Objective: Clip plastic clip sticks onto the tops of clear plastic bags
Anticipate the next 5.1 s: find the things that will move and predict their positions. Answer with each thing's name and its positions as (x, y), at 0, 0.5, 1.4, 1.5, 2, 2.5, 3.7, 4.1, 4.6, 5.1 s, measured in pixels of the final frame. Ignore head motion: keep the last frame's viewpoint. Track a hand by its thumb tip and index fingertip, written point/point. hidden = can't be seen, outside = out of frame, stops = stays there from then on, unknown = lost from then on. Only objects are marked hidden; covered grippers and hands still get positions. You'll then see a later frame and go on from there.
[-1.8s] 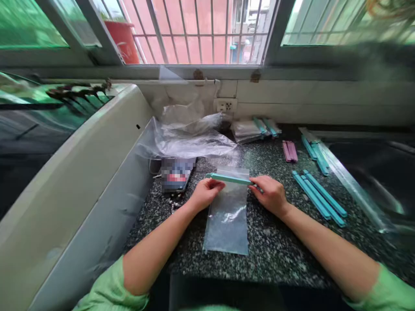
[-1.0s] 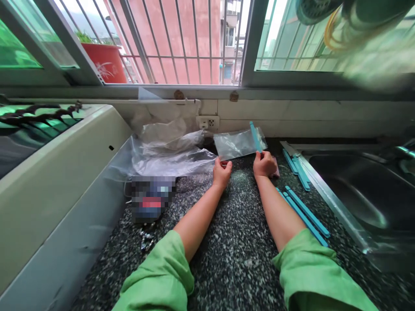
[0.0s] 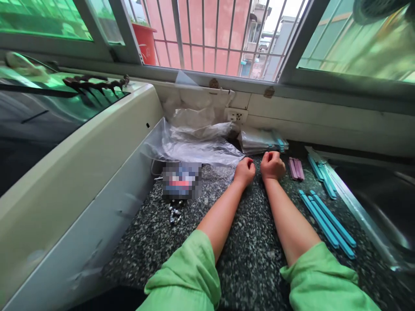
crinkled clear plastic bag: (200, 133) (200, 133) (206, 135) (204, 134) (210, 141) (249, 186) (249, 220) (241, 219) (235, 203) (229, 199)
left hand: (252, 164)/(256, 163) (241, 186)/(245, 187) (244, 211)/(247, 212) (243, 207)/(246, 207) (206, 168)/(196, 155) (242, 204)/(240, 187) (225, 265)/(239, 265) (226, 268)/(234, 265) (211, 220)/(212, 224) (195, 205)/(200, 194)
right hand: (267, 153)/(267, 154) (243, 174)/(242, 176) (200, 136)/(200, 136) (199, 129)/(197, 128) (219, 142)/(221, 145) (290, 215)/(287, 215) (307, 289)/(301, 290) (290, 262)/(280, 240) (266, 246)/(258, 216) (265, 229)/(267, 235)

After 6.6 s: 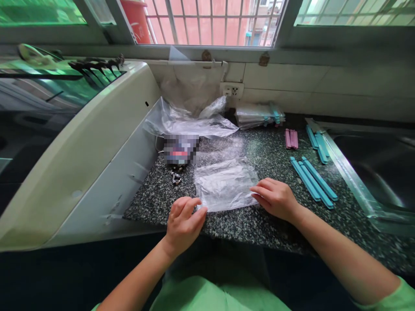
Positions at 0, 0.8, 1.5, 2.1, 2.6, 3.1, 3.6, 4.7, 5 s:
crinkled clear plastic bag: (226, 186) (238, 190) (242, 192) (256, 189) (253, 182) (247, 180) (252, 175) (236, 183) (237, 180)
left hand: (202, 210)/(207, 210) (208, 194)/(215, 178) (222, 187)/(225, 187) (238, 174)/(240, 173) (232, 165)/(237, 161) (228, 166)/(237, 168) (224, 156)/(230, 154) (241, 160)/(237, 166) (239, 156)/(236, 162)
right hand: (253, 194)/(252, 193) (265, 192)/(260, 194) (265, 190)/(260, 192) (277, 177)/(274, 178) (281, 168)/(280, 169) (285, 164)/(274, 163) (272, 166)/(274, 169) (256, 166)/(259, 171) (255, 166)/(253, 168)

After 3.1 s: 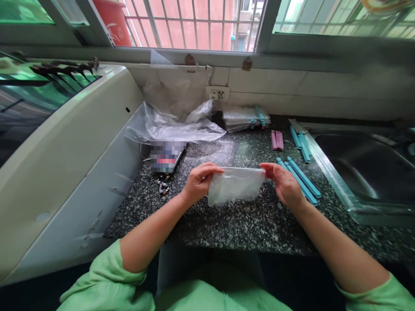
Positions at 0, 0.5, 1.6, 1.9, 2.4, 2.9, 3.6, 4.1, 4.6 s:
crinkled clear plastic bag: (235, 185) (240, 179) (225, 188) (225, 186) (235, 170) (234, 170) (236, 173) (235, 183) (235, 182)
left hand: (215, 172)/(225, 174) (210, 163)/(217, 160) (229, 166)/(225, 171) (226, 161)/(224, 167) (226, 163)/(221, 151) (223, 164)/(226, 162) (234, 179)/(231, 157) (232, 173)/(231, 176) (233, 168)/(227, 172)
right hand: (271, 166)/(261, 166) (259, 170)/(261, 172) (243, 170)/(248, 175) (243, 170)/(242, 172) (245, 171)/(247, 173) (251, 164)/(253, 166) (247, 173)/(246, 176) (244, 176)/(242, 166) (244, 173)/(246, 179)

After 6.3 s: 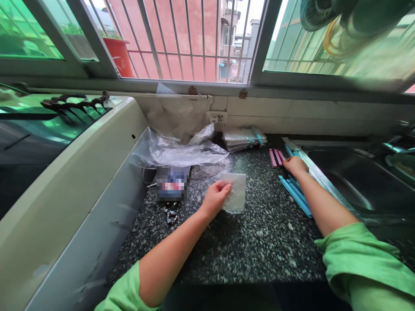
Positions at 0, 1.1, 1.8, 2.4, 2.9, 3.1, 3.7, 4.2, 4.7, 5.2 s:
crinkled clear plastic bag: (233, 192) (231, 196) (234, 210) (236, 212) (234, 207) (235, 206) (236, 209) (236, 209) (237, 208) (233, 206)
pink clip stick: (282, 157) (245, 180) (243, 191) (246, 195) (246, 191) stops
left hand: (236, 185)/(234, 188) (233, 188)/(231, 189) (238, 198)/(238, 198) (243, 194)/(240, 198) (238, 199)/(239, 193) (235, 197)/(237, 192) (235, 185)/(236, 195) (234, 185)/(235, 194) (234, 185)/(236, 192) (231, 183)/(232, 192)
right hand: (280, 159)/(284, 162) (253, 189)/(253, 191) (249, 198)/(248, 203) (248, 202)/(248, 200) (251, 197)/(252, 197) (251, 197)/(251, 196) (252, 198)/(249, 196) stops

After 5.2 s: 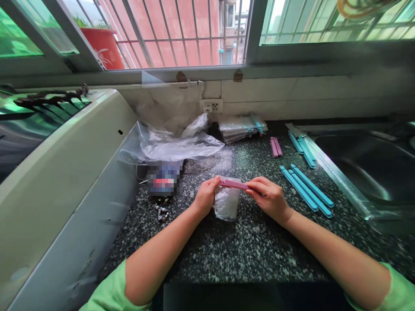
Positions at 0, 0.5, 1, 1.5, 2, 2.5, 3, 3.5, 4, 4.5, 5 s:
crinkled clear plastic bag: (226, 201) (226, 199) (222, 196) (222, 196) (222, 197) (224, 189) (232, 196) stops
pink clip stick: (233, 184) (235, 182) (245, 182) (254, 181) (251, 183) (259, 180) (262, 178) (258, 188) (252, 189) (250, 188) (248, 186)
left hand: (222, 177)/(226, 187) (221, 175)/(224, 186) (216, 172)/(219, 182) (215, 170)/(216, 181) (216, 171)/(220, 182) (227, 183)/(226, 178) (233, 191)/(236, 186) (232, 190)/(231, 188) (230, 183)/(229, 186) stops
right hand: (247, 190)/(243, 187) (250, 186)/(247, 184) (253, 185)/(252, 182) (253, 184)/(254, 180) (250, 186)/(250, 183) (256, 181)/(255, 179) (258, 180)/(257, 178) (253, 189)/(253, 189) (249, 190)/(249, 188) (249, 191)/(247, 190) (253, 190)/(250, 187)

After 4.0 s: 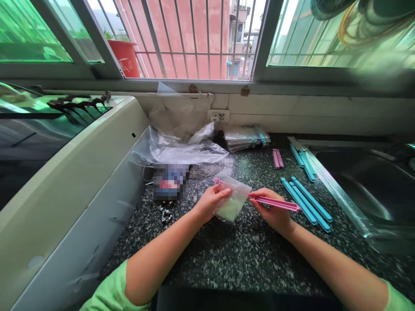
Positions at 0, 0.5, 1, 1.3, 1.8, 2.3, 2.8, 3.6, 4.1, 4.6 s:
crinkled clear plastic bag: (232, 200) (232, 200) (233, 200) (234, 201) (236, 205) (235, 206) (235, 204) (236, 208) stops
pink clip stick: (254, 198) (252, 197) (250, 195) (245, 193) (239, 192) (237, 192) (235, 193) (242, 195) stops
left hand: (233, 190)/(231, 193) (232, 188)/(231, 192) (231, 188)/(231, 193) (233, 190)/(233, 194) (236, 194)/(237, 198) (237, 195)/(236, 199) (240, 197)/(237, 198) (236, 192)/(233, 196) stops

